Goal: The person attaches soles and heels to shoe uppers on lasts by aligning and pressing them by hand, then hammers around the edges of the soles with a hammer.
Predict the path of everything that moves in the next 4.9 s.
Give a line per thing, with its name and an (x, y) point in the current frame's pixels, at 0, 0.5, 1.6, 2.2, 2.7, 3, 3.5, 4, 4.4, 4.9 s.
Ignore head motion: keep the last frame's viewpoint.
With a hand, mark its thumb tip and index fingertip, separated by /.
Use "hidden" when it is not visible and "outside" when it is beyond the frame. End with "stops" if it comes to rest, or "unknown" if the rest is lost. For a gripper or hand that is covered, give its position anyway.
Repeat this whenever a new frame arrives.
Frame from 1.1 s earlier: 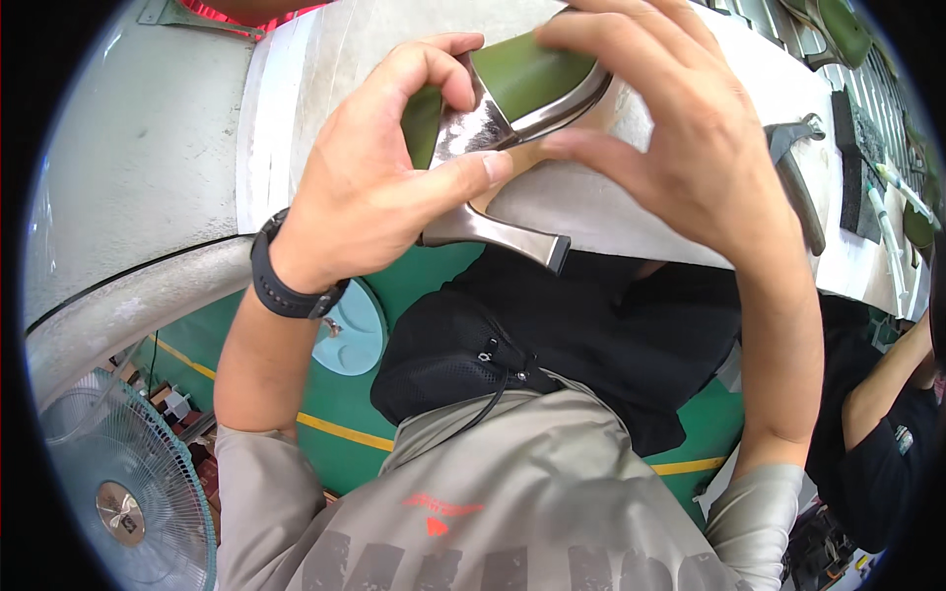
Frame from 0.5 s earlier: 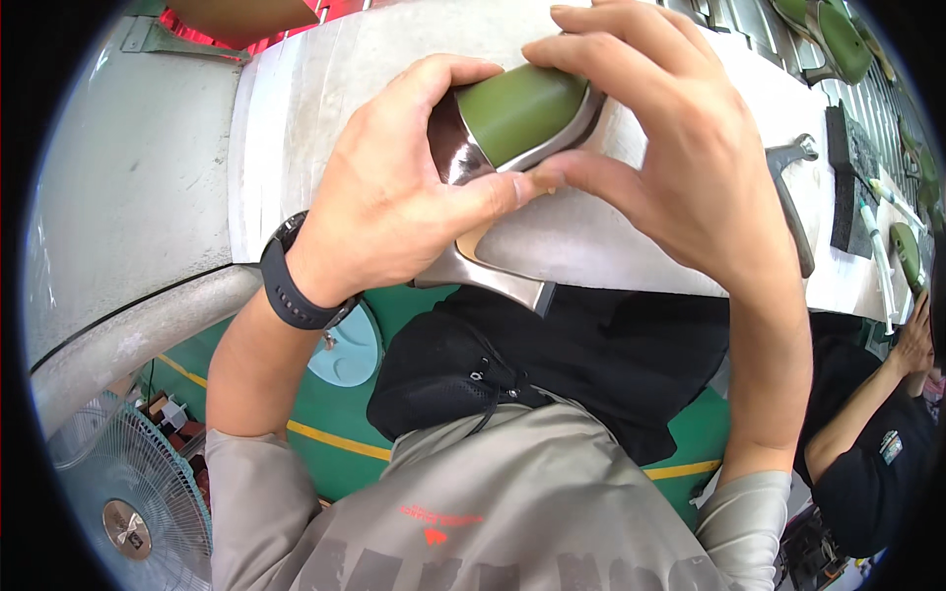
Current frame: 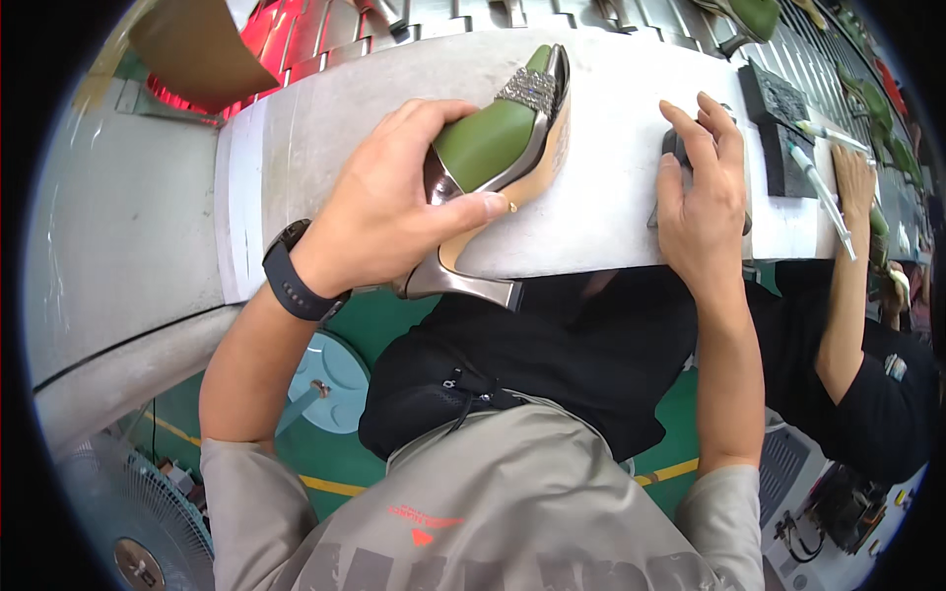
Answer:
green high-heeled shoe on a last: (476, 174) (483, 187) (500, 187) (506, 195) (481, 201) (522, 184) (543, 174) (544, 180) stops
cobbler's hammer: (680, 163) (642, 269) (505, 288) (505, 288) (592, 306) (660, 255) (687, 186) (708, 153) (713, 114) (691, 89)
left hand: (489, 194)/(468, 112) (531, 141)/(514, 133) (527, 130)/(521, 133) (526, 132)/(520, 137) (520, 176)/(534, 103) (551, 202)/(585, 68) (537, 201)/(583, 70) (534, 215)/(574, 82) (529, 226)/(569, 89) (533, 225)/(566, 83)
right hand: (676, 152)/(668, 112) (594, 257)/(618, 204) (476, 297)/(481, 243) (499, 276)/(510, 230) (537, 276)/(548, 224) (594, 239)/(628, 187) (616, 226)/(623, 170) (647, 211)/(645, 163) (661, 171)/(645, 134) (652, 151)/(626, 119)

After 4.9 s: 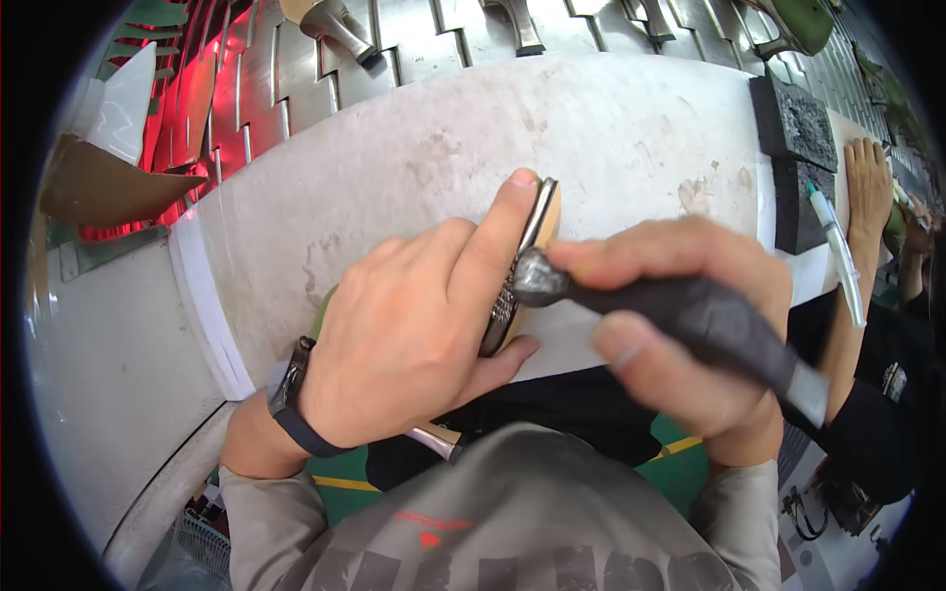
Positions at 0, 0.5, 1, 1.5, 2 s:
green high-heeled shoe on a last: (500, 310) (502, 316) (333, 522) (356, 495) (379, 356)
cobbler's hammer: (680, 318) (666, 372) (684, 279) outside (581, 490)
right hand: (618, 335)/(594, 258) (603, 358)/(602, 287) (652, 219)/(632, 195) outside (526, 476)/(524, 447)

